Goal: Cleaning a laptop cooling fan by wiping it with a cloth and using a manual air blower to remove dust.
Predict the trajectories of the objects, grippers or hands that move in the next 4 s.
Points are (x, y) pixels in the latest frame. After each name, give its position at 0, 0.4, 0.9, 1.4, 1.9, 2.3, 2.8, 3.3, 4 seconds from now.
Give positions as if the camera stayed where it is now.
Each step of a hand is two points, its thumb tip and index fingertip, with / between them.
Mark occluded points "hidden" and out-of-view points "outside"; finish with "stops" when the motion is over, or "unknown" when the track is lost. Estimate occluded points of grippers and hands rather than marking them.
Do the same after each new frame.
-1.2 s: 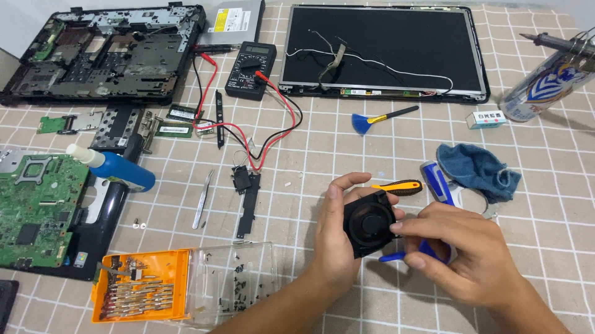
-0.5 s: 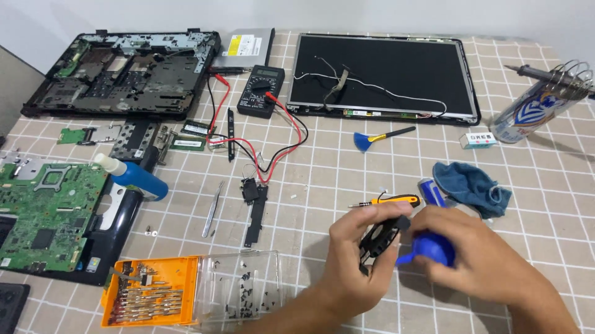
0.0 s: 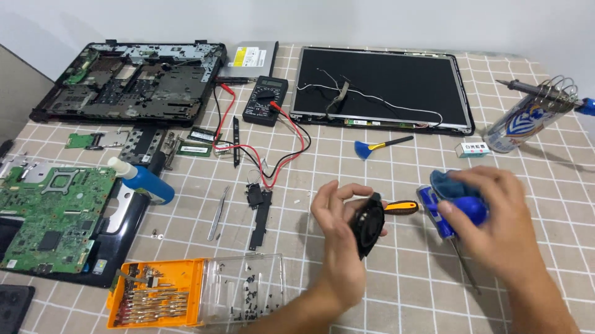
black laptop cooling fan: (368, 225) (405, 229) (401, 219) stops
blue rubber air blower: (468, 211) (480, 206) (480, 206) (480, 206) (480, 206) (480, 206) (480, 206) (480, 206) (475, 210)
left hand: (339, 225)/(341, 186) (431, 271)/(410, 215) (420, 247)/(388, 195) stops
right hand: (444, 207)/(453, 175) (413, 234)/(406, 195) (442, 233)/(420, 180) (480, 202)/(443, 233) (470, 220)/(421, 198) (482, 204)/(461, 237) (466, 214)/(426, 209) (461, 222)/(420, 208) (453, 200)/(455, 188)

